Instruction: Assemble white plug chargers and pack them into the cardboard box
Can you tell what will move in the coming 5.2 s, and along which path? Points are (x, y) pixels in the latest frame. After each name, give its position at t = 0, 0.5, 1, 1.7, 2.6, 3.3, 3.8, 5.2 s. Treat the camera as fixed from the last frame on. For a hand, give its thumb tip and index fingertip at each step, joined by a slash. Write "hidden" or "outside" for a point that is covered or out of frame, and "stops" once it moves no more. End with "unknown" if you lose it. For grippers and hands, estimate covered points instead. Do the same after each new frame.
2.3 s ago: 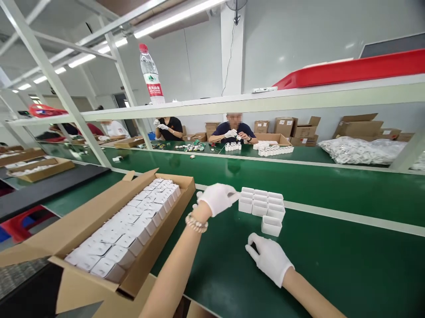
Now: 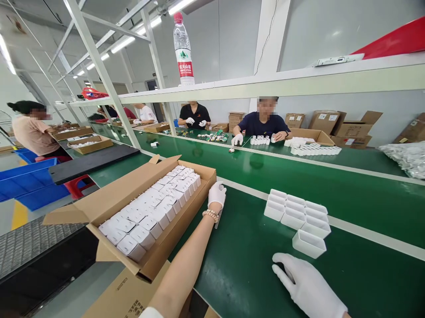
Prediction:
small white jar: (220, 186) (221, 181) (241, 193) (266, 217) hidden hidden (254, 252) hidden
left hand: (226, 197)/(226, 195) (225, 198)/(224, 198) (246, 198)/(244, 195) (261, 222)/(266, 224) (261, 214)/(260, 206) (262, 250)/(262, 252) (256, 243)/(251, 218) (241, 190)/(239, 184)

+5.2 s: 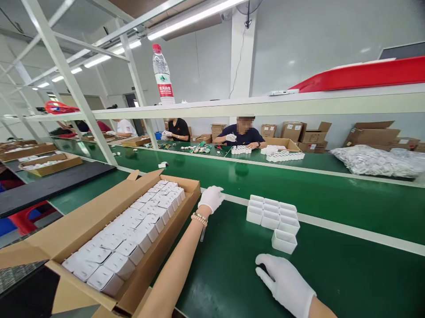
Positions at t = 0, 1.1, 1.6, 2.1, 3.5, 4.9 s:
white charger housing shell: (284, 241) (273, 234) (277, 247) (273, 253) (272, 255) (269, 267)
left hand: (225, 200)/(223, 194) (278, 247)/(271, 249) (290, 276)/(270, 255) (291, 289)/(270, 263) (294, 293)/(278, 254) (285, 287)/(276, 278)
right hand: (261, 266)/(257, 266) (267, 249)/(281, 222) (267, 256)/(271, 233) (264, 260)/(268, 239) (256, 259)/(258, 243) (260, 260)/(258, 253)

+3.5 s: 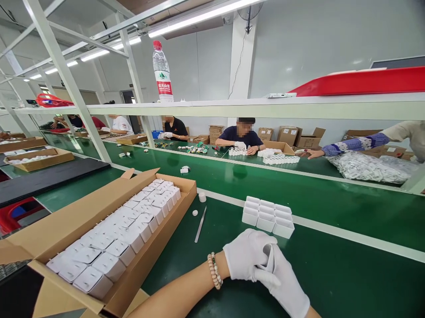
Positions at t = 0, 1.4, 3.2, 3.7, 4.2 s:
white charger housing shell: (267, 258) (264, 270) hidden hidden (257, 262)
circuit board with white plug cap: (185, 170) (185, 170) hidden (220, 173) (237, 185)
left hand: (288, 297)/(272, 257) (279, 291)/(270, 282) unknown
right hand: (250, 262)/(253, 245) (255, 263)/(253, 256) unknown

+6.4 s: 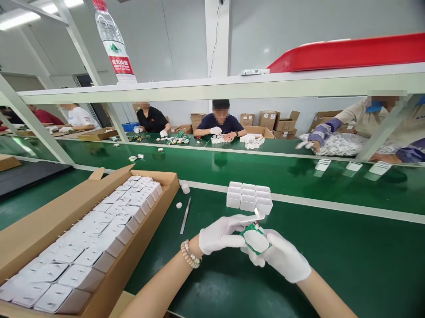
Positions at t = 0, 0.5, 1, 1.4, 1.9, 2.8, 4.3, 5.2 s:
white charger housing shell: (253, 222) (253, 222) hidden hidden hidden hidden (250, 232) (257, 235)
circuit board with white plug cap: (256, 237) (249, 279) (253, 265) (255, 259) (256, 240) (256, 241) (240, 229) (247, 242)
left hand: (250, 241)/(263, 221) (248, 263)/(257, 245) (261, 262)/(263, 239) (264, 271)/(266, 235) (263, 267)/(259, 219) (260, 267)/(262, 217) (251, 247)/(247, 202) (255, 265)/(260, 220)
right hand: (265, 230)/(250, 249) (276, 287)/(254, 300) (262, 237)/(250, 271) (254, 269)/(238, 240) (259, 235)/(248, 233) (261, 227)/(245, 239) (240, 242)/(243, 218) (246, 246)/(248, 220)

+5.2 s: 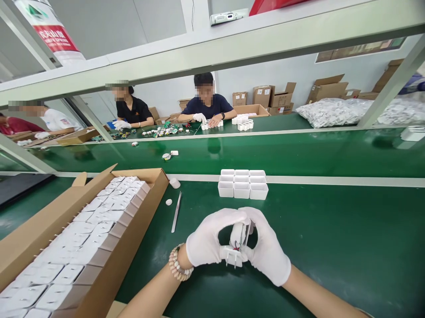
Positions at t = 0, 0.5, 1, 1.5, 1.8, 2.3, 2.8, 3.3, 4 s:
left hand: (247, 268)/(249, 217) (248, 267)/(249, 216) (248, 266)/(250, 216) (250, 266)/(251, 214) (249, 266)/(252, 215) (252, 264)/(254, 229) (250, 267)/(253, 231) (253, 259)/(254, 232) (256, 263)/(251, 217)
right hand: (239, 242)/(238, 214) (238, 243)/(236, 216) (237, 243)/(237, 217) (237, 243)/(237, 217) (233, 244)/(237, 217) (232, 242)/(237, 215) (234, 243)/(239, 216) (244, 245)/(242, 202) (238, 239)/(235, 205)

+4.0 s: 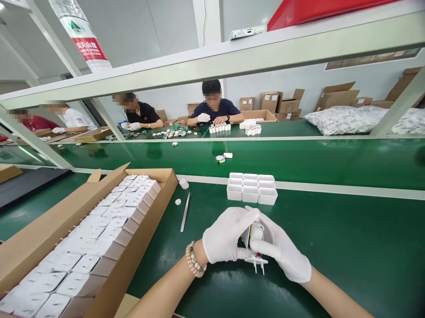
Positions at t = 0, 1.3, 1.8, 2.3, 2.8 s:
white charger housing shell: hidden (260, 239) (254, 215) (255, 225) (253, 231)
circuit board with white plug cap: (255, 242) (254, 252) (245, 222) (245, 232) (248, 242)
right hand: (251, 239)/(245, 207) (256, 256)/(239, 217) (248, 234)/(247, 196) (262, 223)/(259, 206) (263, 228)/(258, 217)

